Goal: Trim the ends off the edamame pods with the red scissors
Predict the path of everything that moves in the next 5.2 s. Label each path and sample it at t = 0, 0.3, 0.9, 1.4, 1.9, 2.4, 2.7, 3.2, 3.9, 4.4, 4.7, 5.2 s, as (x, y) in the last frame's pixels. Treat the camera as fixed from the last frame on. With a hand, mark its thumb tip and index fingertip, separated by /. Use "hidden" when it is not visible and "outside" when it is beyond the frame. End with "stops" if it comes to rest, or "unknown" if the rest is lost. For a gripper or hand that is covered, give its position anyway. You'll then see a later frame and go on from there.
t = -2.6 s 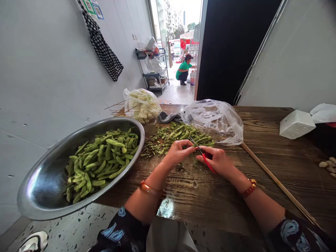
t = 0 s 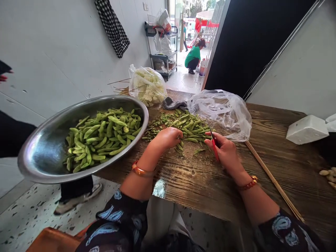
red scissors: (214, 143) (212, 144) (207, 147) (207, 147) (206, 146) (209, 145) (207, 144) (210, 144) (211, 144) (207, 146) (211, 145) (210, 144)
handful of edamame pods: (181, 139) (181, 132) (195, 136) (198, 138) (198, 138) (193, 135) (188, 131) (194, 130) (198, 133) (194, 132) (178, 131) (178, 143)
left hand: (178, 141)/(182, 141) (181, 140)/(182, 140) (198, 135)/(197, 134) (203, 139)/(203, 139) (200, 138)/(201, 138) (197, 133)/(194, 132) (194, 128)/(188, 126) (195, 129)/(190, 128) (199, 132)/(195, 131) (195, 127)/(191, 129) (185, 120)/(180, 125) (177, 145)/(181, 145)
right hand: (205, 141)/(205, 135) (204, 142)/(204, 135) (200, 146)/(201, 136) (198, 148)/(201, 136) (199, 146)/(199, 138) (201, 144)/(201, 137) (200, 144)/(201, 135) (202, 142)/(203, 134) (203, 142)/(202, 137) (200, 144)/(200, 140) (203, 142)/(203, 136) (203, 141)/(202, 136)

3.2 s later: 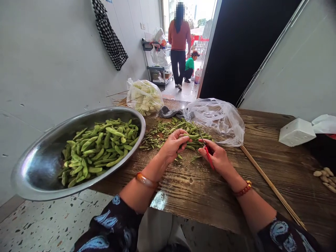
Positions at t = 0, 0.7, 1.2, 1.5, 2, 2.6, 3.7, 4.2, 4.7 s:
red scissors: (207, 150) (207, 151) (204, 153) (208, 151) (207, 151) (205, 150) (201, 154) stops
handful of edamame pods: (191, 138) (194, 141) (191, 139) (175, 140) (176, 151) (184, 139) (192, 145) stops
left hand: (191, 137)/(187, 136) (195, 140)/(191, 139) (191, 135)/(188, 137) (181, 129)/(177, 133) (175, 153)/(179, 153) (188, 143)/(189, 141) (197, 148)/(198, 149) (195, 147)/(195, 150) (196, 148)/(195, 149)
right hand: (199, 149)/(199, 141) (200, 150)/(199, 144) (197, 152)/(197, 147) (200, 150)/(200, 143) (200, 148)/(199, 143) (198, 150)/(198, 143) (194, 156)/(194, 145) (194, 155)/(193, 150) (194, 155)/(194, 154)

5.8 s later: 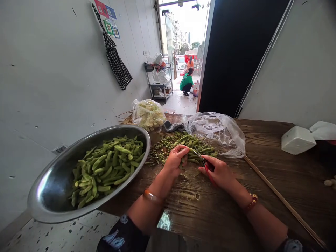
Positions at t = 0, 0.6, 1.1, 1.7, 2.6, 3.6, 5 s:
red scissors: (206, 166) (206, 165) (207, 165) (204, 166) (212, 161) (220, 158) (230, 150)
handful of edamame pods: (186, 153) (198, 157) (199, 159) (195, 159) hidden hidden hidden
left hand: (191, 149)/(186, 150) (203, 157)/(202, 158) (205, 159)/(205, 161) (202, 158)/(201, 162) (130, 150)/(128, 136) unknown
right hand: (200, 168)/(200, 157) (201, 167)/(201, 156) (200, 169)/(200, 157) (200, 168)/(199, 161) (207, 163)/(206, 156) (215, 155)/(212, 152) (226, 146)/(220, 145)

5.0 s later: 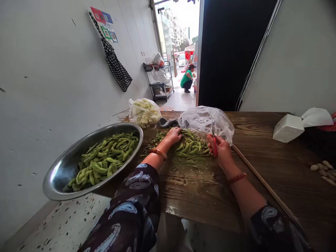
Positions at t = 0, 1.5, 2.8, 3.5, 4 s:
red scissors: (214, 141) (213, 146) (212, 145) (195, 156) (194, 157)
left hand: (182, 137)/(184, 132) (172, 135)/(170, 137) (184, 148)/(185, 148) (188, 147)/(188, 148) (188, 151)/(189, 154)
right hand: (208, 137)/(207, 137) (206, 139)/(204, 138) (205, 140)/(203, 138) (189, 159)/(190, 148) (188, 161)/(189, 151)

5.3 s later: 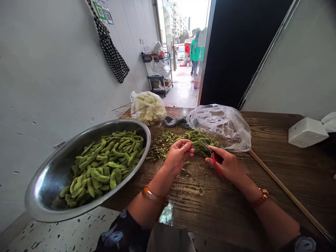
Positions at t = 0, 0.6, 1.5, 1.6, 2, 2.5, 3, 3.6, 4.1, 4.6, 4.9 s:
handful of edamame pods: (193, 145) (203, 153) (182, 148) (181, 148) (186, 159) (194, 150) (195, 149) (198, 153) (203, 155) (200, 155) (202, 157)
left hand: (194, 144)/(190, 143) (205, 152)/(201, 152) (185, 140)/(184, 142) (187, 142)/(187, 143) (186, 166)/(186, 165) (198, 151)/(195, 150) (198, 150)/(195, 151) (200, 155)/(199, 156) (205, 155)/(204, 152) (207, 157)/(205, 156) (210, 160)/(208, 159)
right hand: (206, 159)/(206, 148) (205, 162)/(205, 151) (209, 156)/(210, 148) (209, 156)/(210, 148) (209, 155)/(210, 147) (207, 159)/(207, 150) (204, 163)/(204, 152) (203, 164)/(203, 153) (205, 163)/(204, 152) (203, 166)/(203, 152) (203, 167)/(202, 153)

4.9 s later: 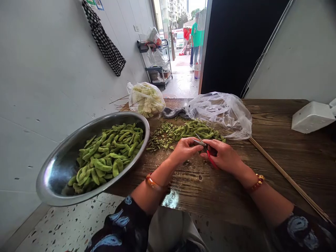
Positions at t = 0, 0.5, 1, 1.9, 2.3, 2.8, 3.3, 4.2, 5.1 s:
handful of edamame pods: (200, 146) (196, 138) (199, 140) (196, 139) (179, 140) (189, 143) (194, 139) (200, 144) (192, 134)
left hand: (208, 148)/(206, 147) (197, 138)/(197, 138) (200, 141)/(198, 141) (198, 138)/(194, 140) (182, 131)/(182, 133) (190, 145)/(192, 144) (199, 139)/(195, 138) (205, 147)/(207, 147) (192, 134)/(189, 134)
right hand: (201, 155)/(201, 142) (203, 149)/(203, 140) (202, 152)/(203, 139) (202, 152)/(202, 142) (205, 147)/(205, 138) (204, 148)/(204, 140) (205, 149)/(204, 137) (201, 155)/(201, 143) (204, 149)/(205, 138)

